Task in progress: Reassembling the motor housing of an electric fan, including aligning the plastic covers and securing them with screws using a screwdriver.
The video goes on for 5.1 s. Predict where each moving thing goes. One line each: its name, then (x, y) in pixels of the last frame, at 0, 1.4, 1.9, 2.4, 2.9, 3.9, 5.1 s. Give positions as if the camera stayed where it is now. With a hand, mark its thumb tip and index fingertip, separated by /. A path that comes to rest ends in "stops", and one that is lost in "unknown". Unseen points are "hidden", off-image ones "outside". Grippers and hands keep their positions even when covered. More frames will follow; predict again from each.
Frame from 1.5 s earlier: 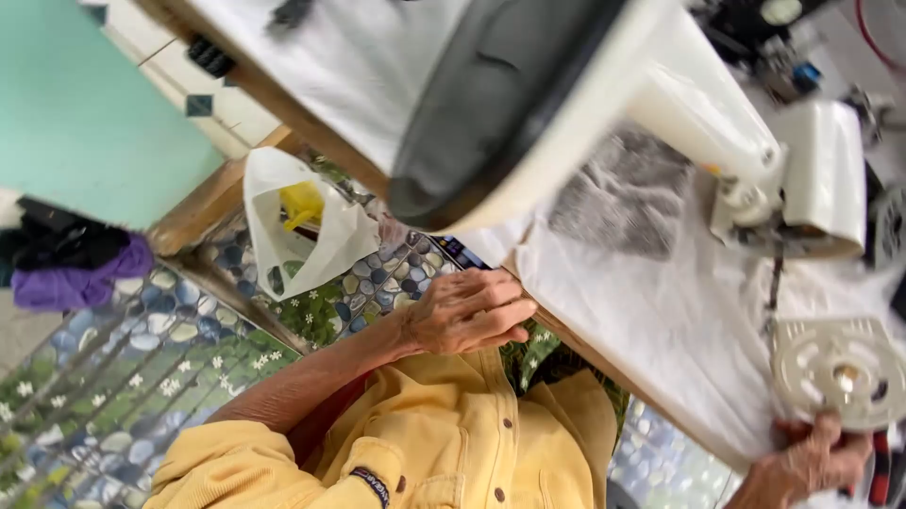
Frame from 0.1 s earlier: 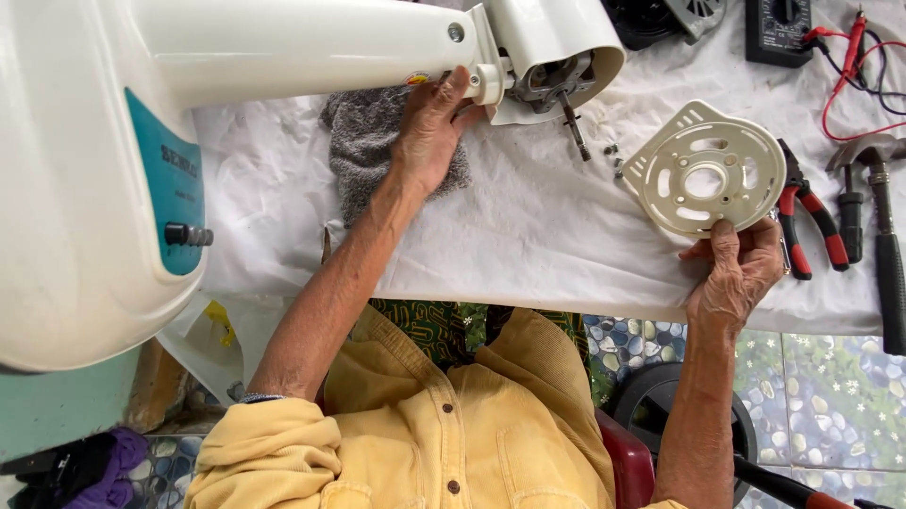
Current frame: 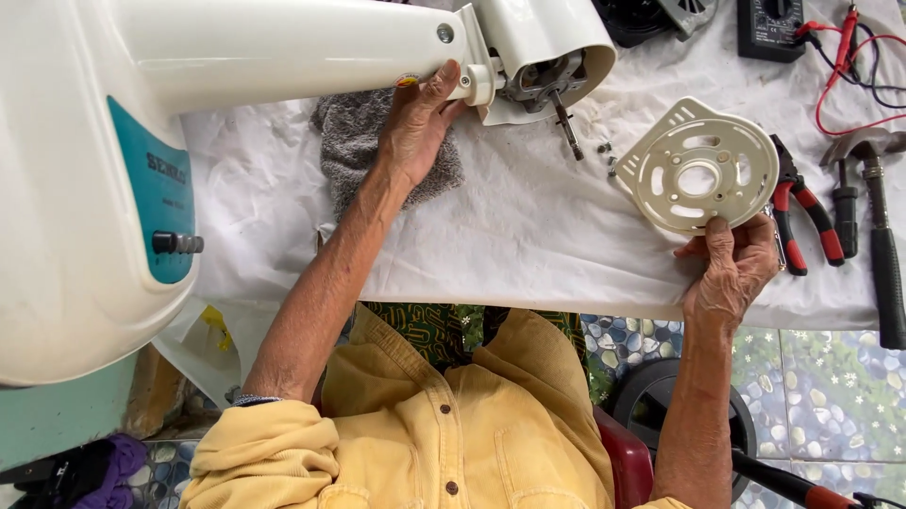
round cream plastic motor cover: (698, 173) (572, 134) (573, 108) (560, 98) stops
left hand: (450, 73)/(461, 55) (467, 82)/(481, 71) (468, 80)/(477, 60) (468, 80)/(477, 64) (468, 82)/(478, 62) (465, 84)/(473, 67) (508, 145)/(482, 89)
right hand: (717, 212)/(727, 208) (606, 158)/(616, 145) (609, 135)/(619, 126) (615, 107)/(631, 75) (592, 102)/(625, 46) (605, 79)/(627, 63) (604, 67)/(620, 49)

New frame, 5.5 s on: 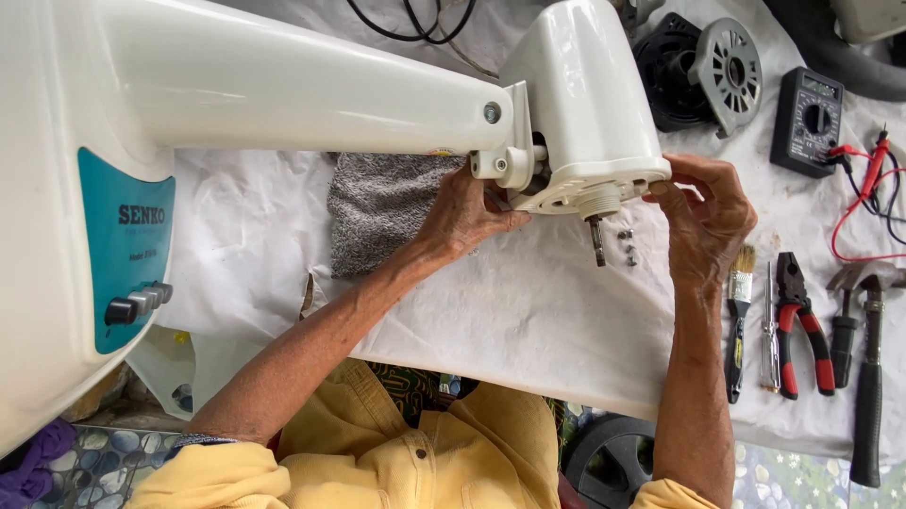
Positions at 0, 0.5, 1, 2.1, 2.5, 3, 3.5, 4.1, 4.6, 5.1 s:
left hand: (531, 221)/(510, 174) (529, 220)/(506, 172) (534, 218)/(494, 157) (526, 212)/(501, 195) (531, 213)/(502, 158) (530, 215)/(515, 159) (530, 208)/(512, 154) (535, 207)/(525, 167) (534, 211)/(527, 161) (534, 210)/(505, 147)
right hand: (652, 177)/(671, 161) (653, 177)/(669, 164) (650, 179)/(670, 165) (651, 177)/(666, 170) (634, 186)/(666, 146) (627, 191)/(668, 138) (627, 192)/(668, 164) stops

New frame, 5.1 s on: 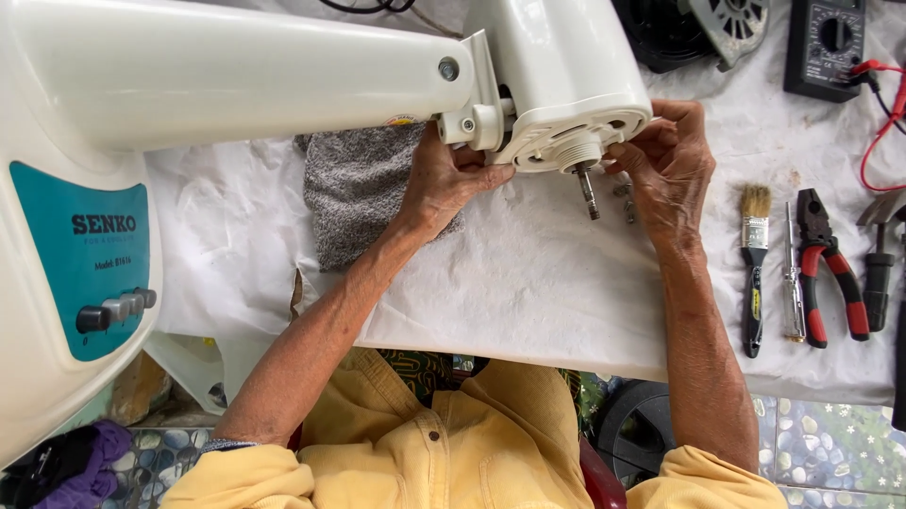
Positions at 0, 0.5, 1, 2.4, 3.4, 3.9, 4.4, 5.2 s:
small metal screw: hidden hidden hidden (645, 201) (596, 151) (588, 140) (588, 132) (592, 127)
right hand: (611, 142)/(648, 105) (614, 141)/(646, 103) (790, 75)/(768, 39) (626, 195)/(622, 186) (598, 142)/(607, 141) (587, 134)/(596, 137) (589, 130)/(596, 131) (594, 122)/(611, 128)

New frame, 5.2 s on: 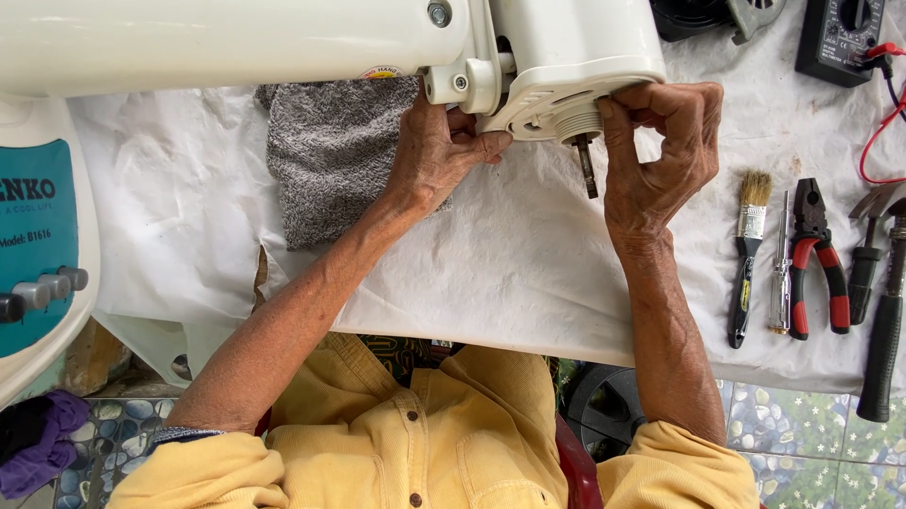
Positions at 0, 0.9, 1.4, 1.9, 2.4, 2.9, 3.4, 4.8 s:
clear-handled screwdriver: (781, 269) (781, 269) (781, 269) (801, 272) (809, 258) (624, 200) (620, 187) (602, 194)
left hand: (509, 140)/(479, 88) (510, 140)/(476, 87) (511, 134)/(482, 84) (510, 133)/(487, 81) (505, 136)/(479, 70) (509, 137)/(477, 87) stops
right hand: (610, 93)/(629, 101) (717, 112)/(724, 114) (807, 289)/(819, 295) (776, 290)/(798, 288) (775, 292)/(783, 286) (631, 239)/(631, 235) (625, 223)/(626, 228) (610, 230)/(604, 211)

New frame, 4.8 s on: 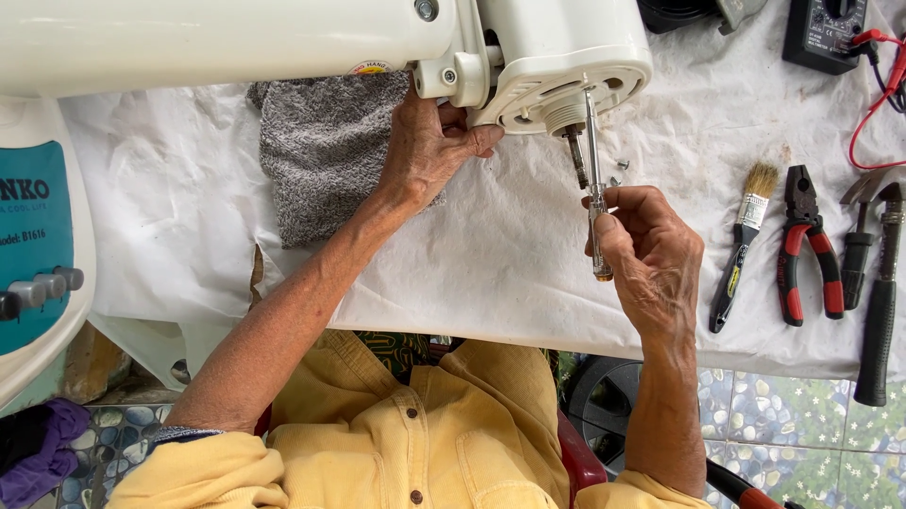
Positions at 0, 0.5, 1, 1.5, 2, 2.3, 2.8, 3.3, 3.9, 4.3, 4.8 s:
clear-handled screwdriver: (595, 184) (613, 176) (606, 179) (611, 191) (618, 206) (612, 207) (607, 203) (606, 201) (610, 210) stops
right hand: (605, 222)/(598, 203) (638, 210)/(634, 179) (617, 200)/(619, 179) (614, 187)/(615, 181) (599, 191)/(621, 177) (621, 179)/(621, 180) (612, 184)/(613, 170) (616, 179)/(609, 172) (582, 188)/(613, 172) (608, 185)/(623, 166) (588, 183)/(618, 167)

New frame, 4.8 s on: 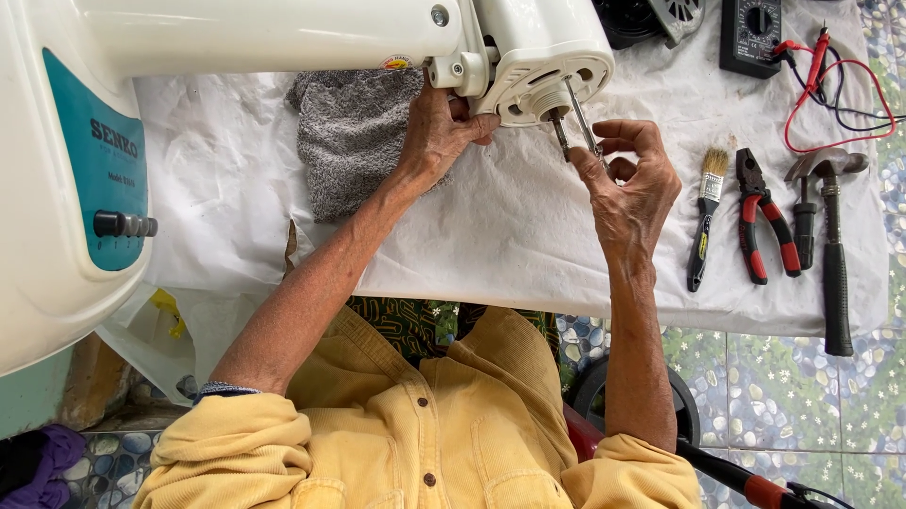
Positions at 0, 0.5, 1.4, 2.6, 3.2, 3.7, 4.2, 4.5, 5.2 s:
right hand: (574, 147)/(597, 132) (571, 148)/(595, 131) (593, 141)/(588, 148) (581, 144)/(587, 141) (576, 152)/(589, 130) (583, 144)/(582, 133) (572, 149)/(586, 123) (601, 138)/(592, 123) (593, 142)/(599, 142)

